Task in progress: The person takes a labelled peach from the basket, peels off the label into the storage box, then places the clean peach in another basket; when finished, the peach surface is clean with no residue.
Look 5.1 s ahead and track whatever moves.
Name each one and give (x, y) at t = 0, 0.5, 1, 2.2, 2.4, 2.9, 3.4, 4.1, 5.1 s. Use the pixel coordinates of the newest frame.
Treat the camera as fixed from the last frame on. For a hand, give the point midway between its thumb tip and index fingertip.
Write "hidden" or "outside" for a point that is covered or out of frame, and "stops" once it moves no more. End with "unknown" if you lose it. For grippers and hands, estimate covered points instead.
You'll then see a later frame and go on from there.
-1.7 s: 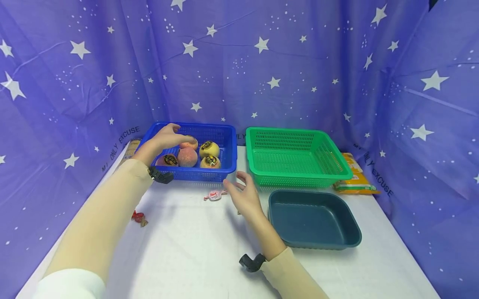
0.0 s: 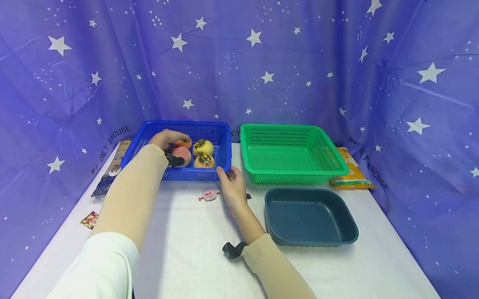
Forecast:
yellow-pink peach: (182, 144) (181, 140) (188, 130) (210, 211) (209, 220) stops
round black-and-gold label: hidden (185, 135) (188, 124) (210, 208) (210, 217) (210, 223) (211, 221) (210, 223) (216, 224)
left hand: (194, 141) (190, 136) (199, 127) (223, 207) (222, 218) (223, 221) (224, 219) (223, 221) (222, 224)
right hand: (232, 166) (232, 167) (231, 167) (232, 167) (232, 167) (232, 175) (228, 190) (215, 214) (227, 217)

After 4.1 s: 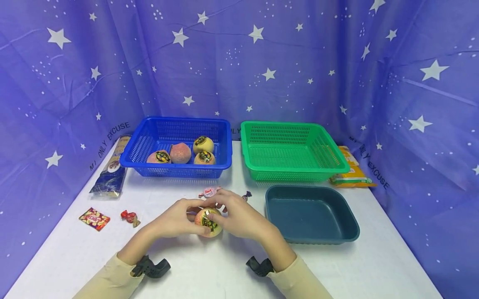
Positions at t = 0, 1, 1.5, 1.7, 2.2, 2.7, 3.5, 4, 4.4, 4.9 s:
yellow-pink peach: (209, 223) (210, 221) (209, 220) (209, 220) (209, 219) (209, 219) (209, 220) (208, 219) (212, 216) (225, 198)
round black-and-gold label: (210, 220) (217, 222) (242, 222) (257, 213) (277, 197) (285, 201) (277, 210) stops
left hand: (223, 218) (223, 221) (222, 220) (221, 220) (221, 219) (221, 219) (221, 220) (221, 219) (225, 216) (239, 197)
right hand: (216, 211) (228, 214) (256, 216) (273, 209) (293, 192) (301, 198) (307, 207) (309, 211) (330, 187) (348, 163)

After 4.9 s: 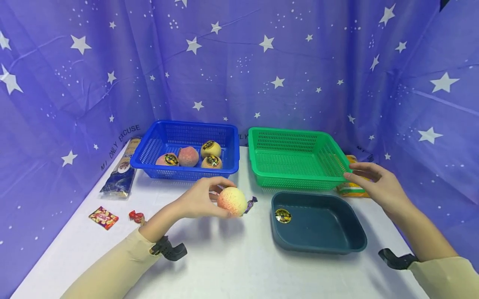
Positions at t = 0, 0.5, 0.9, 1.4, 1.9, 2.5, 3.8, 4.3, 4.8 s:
yellow-pink peach: (232, 202) (255, 170) (266, 157) (276, 149) (275, 157) (270, 168) stops
left hand: (245, 201) (267, 168) (279, 154) (288, 147) (289, 154) (288, 159) (271, 155) (227, 149) (205, 145)
right hand: (356, 172) (361, 166) (356, 167) (355, 168) (356, 169) (355, 168) (323, 167) (286, 176) (256, 177)

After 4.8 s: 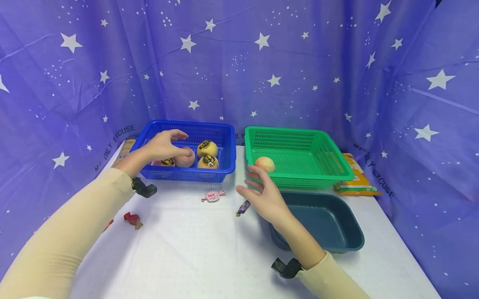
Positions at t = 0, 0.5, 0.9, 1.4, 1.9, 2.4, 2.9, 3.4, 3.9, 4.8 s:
pink peach: (162, 162) (162, 162) (162, 162) (162, 160) (162, 160) (161, 155) (165, 148) (205, 162) (216, 209) (222, 226)
round black-and-gold label: (168, 161) (168, 161) (168, 161) (169, 162) (169, 161) (168, 155) (170, 148) (208, 163) (217, 209) (225, 223)
left hand: (200, 145) (190, 152) (183, 157) (182, 162) (182, 161) (180, 154) (184, 149) (223, 163) (234, 207) (238, 224)
right hand: (253, 176) (243, 171) (241, 166) (238, 161) (238, 160) (238, 160) (238, 160) (238, 160) (238, 160) (239, 168)

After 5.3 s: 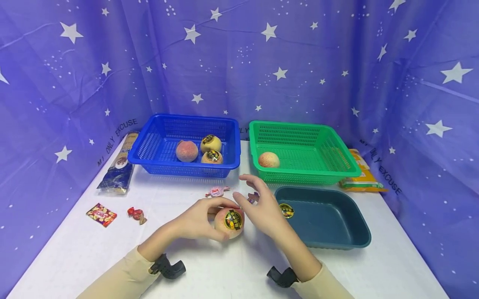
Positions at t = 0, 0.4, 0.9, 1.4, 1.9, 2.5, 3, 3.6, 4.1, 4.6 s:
round black-and-gold label: (234, 220) (233, 220) (233, 220) (235, 223) (244, 223) (279, 212) (303, 207) (306, 212) (300, 213) (300, 213)
right hand: (246, 186) (241, 209) (239, 219) (244, 219) (260, 220) (297, 208) (320, 203) (324, 210) (329, 211) (327, 219)

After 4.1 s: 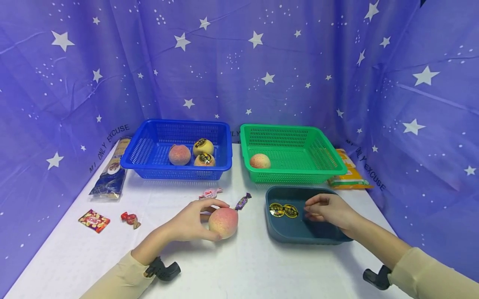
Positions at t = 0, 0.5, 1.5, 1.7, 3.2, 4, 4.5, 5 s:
pink peach: (223, 223) (223, 223) (251, 188) (264, 164) (287, 157) (283, 163) stops
left hand: (235, 224) (236, 223) (262, 187) (275, 163) (300, 154) (300, 156) (292, 157) (265, 148)
right hand: (318, 207) (316, 214) (343, 159) (342, 155) (343, 160) (343, 160) (327, 160) (298, 165)

